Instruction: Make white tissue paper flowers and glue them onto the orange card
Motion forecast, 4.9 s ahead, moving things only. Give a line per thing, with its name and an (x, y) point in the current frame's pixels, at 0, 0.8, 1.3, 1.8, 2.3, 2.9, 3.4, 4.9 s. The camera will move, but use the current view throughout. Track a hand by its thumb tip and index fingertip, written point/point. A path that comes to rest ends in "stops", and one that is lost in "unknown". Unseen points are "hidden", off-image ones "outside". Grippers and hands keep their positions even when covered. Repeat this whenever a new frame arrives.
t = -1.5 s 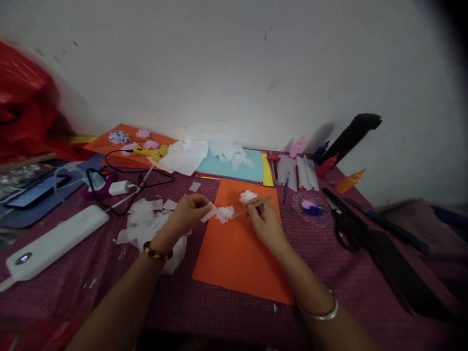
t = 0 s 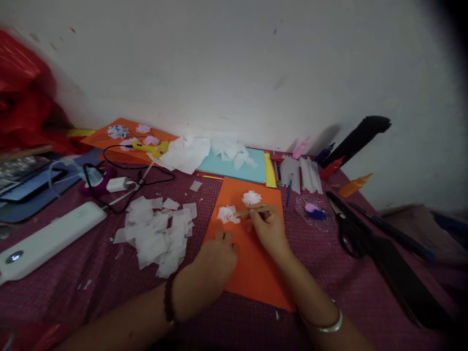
wooden stick: (255, 212) (266, 208) (263, 209) (251, 213) (246, 212) (244, 217) (241, 224) (258, 212)
white tissue square: hidden hidden (188, 190) (207, 215) (218, 227) (223, 219) hidden hidden
left hand: (226, 256)/(229, 259) (164, 205)/(179, 193) (182, 198)/(180, 199) (208, 208)/(207, 211) (221, 222)/(220, 225) (224, 210)/(226, 209) (209, 223)/(210, 230) (193, 200)/(195, 197)
right hand: (250, 209)/(249, 211) (260, 205)/(258, 209) (259, 206)/(259, 209) (247, 211)/(245, 215) (246, 209)/(243, 213) (241, 218)/(236, 222) (237, 224)/(230, 223) (255, 210)/(251, 213)

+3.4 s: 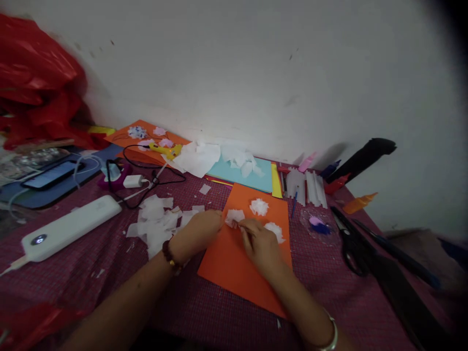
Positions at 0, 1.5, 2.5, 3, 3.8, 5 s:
wooden stick: (248, 229) (265, 219) (261, 219) (266, 219) (258, 220) (268, 219)
white tissue square: hidden (209, 201) (232, 229) (227, 223) (228, 223) (236, 222)
left hand: (216, 226)/(217, 233) (204, 202)/(206, 200) (236, 234)/(234, 236) (228, 225)/(230, 229) (228, 225)/(229, 228) (229, 221)/(234, 219)
right hand: (244, 229)/(237, 228) (263, 217)/(258, 220) (259, 218)/(252, 220) (262, 217)/(257, 220) (256, 220)/(250, 222) (266, 217)/(262, 219)

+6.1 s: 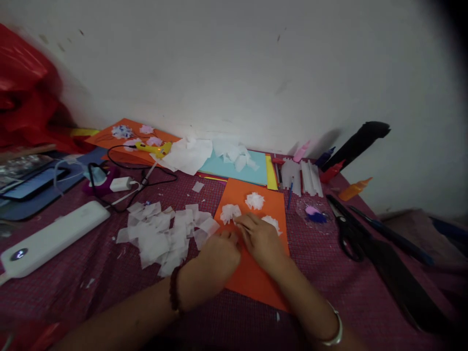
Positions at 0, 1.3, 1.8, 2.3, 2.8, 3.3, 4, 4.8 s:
wooden stick: (246, 227) (261, 214) (261, 214) (257, 215) (264, 221) (256, 222) (256, 218) (259, 211)
white tissue square: hidden hidden (217, 217) (224, 217) (226, 214) (232, 217) (221, 211) (233, 215)
right hand: (241, 225)/(235, 225) (258, 213)/(256, 217) (259, 211)/(256, 213) (254, 215)/(250, 218) (255, 214)/(248, 214) (242, 224)/(242, 228) (248, 215)/(244, 223) (260, 209)/(254, 211)

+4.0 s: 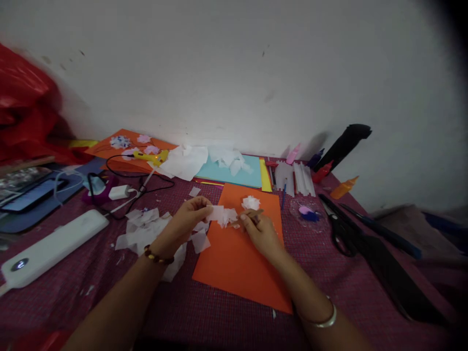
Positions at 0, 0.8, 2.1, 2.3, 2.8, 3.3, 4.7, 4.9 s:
wooden stick: (250, 218) (252, 212) (258, 212) (251, 216) (250, 218) (257, 214) (241, 222) (239, 227)
white tissue square: (216, 214) (229, 218) hidden hidden hidden hidden hidden hidden
white tissue square: hidden hidden hidden (203, 226) (204, 226) (217, 226) (228, 214) hidden
left hand: (215, 209)/(210, 211) (222, 221)/(223, 223) (205, 222)/(205, 227) (194, 230)/(202, 227) (197, 234)/(197, 235) (213, 224)/(214, 225) (223, 221)/(222, 224) (221, 240)/(221, 243)
right hand: (243, 216)/(239, 225) (254, 210)/(248, 212) (254, 210)/(249, 215) (248, 213)/(245, 219) (248, 215)/(244, 221) (252, 212)/(248, 218) (238, 223)/(231, 226) (236, 228)/(229, 227)

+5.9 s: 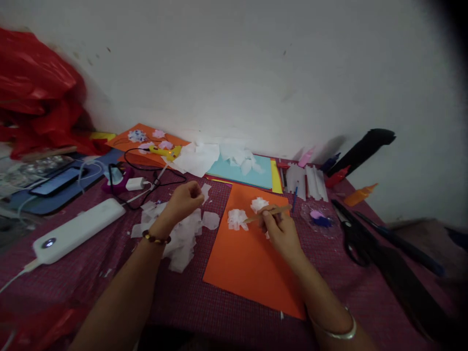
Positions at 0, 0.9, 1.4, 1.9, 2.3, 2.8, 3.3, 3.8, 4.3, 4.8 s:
wooden stick: (266, 215) (271, 215) (260, 218) (257, 219) (277, 213) (282, 211) (333, 203) (313, 202) (326, 204) (308, 205)
white tissue square: (205, 193) (242, 220) hidden hidden hidden hidden hidden hidden hidden hidden
left hand: (201, 199)/(200, 200) (237, 225)/(234, 230) (242, 247)/(244, 246) (244, 267)/(247, 265) (246, 267)/(247, 265) (264, 286)/(252, 285) (211, 197)/(211, 216) (216, 195)/(213, 213) (228, 207)/(213, 216) (217, 181)/(223, 189)
right hand: (264, 212)/(260, 217) (268, 213)/(263, 217) (259, 216)/(253, 221) (255, 218)/(248, 226) (275, 210)/(270, 216) (281, 209)/(275, 212) (330, 200)/(325, 203) (317, 195)/(311, 200) (329, 199)/(321, 204) (311, 200)/(308, 205)

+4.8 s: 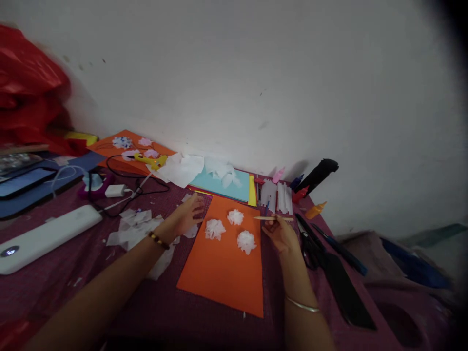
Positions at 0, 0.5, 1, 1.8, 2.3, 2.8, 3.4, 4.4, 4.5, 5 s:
orange card: (225, 253) (226, 251) (229, 237) (223, 244) (224, 246) (226, 247) (225, 252) (226, 256) (225, 256) (224, 260)
wooden stick: (273, 218) (271, 217) (298, 222) (226, 253) (236, 251) (248, 251) (247, 253) (247, 256) (250, 255) (250, 252)
left hand: (198, 193)/(204, 201) (224, 207)/(226, 206) (204, 202)/(206, 193) (201, 205)/(202, 200) (201, 210)/(203, 204) (202, 216)/(207, 211) (205, 222)/(207, 226) (211, 225)/(217, 227) (210, 225)/(214, 227) (208, 228)/(208, 231)
right hand: (276, 214)/(274, 218) (275, 214)/(273, 217) (304, 224)/(299, 222) (227, 257)/(218, 255) (238, 256)/(231, 251) (253, 254)/(243, 251) (249, 254)/(239, 254) (246, 256)/(235, 253) (252, 256)/(241, 256) (247, 255)/(238, 251)

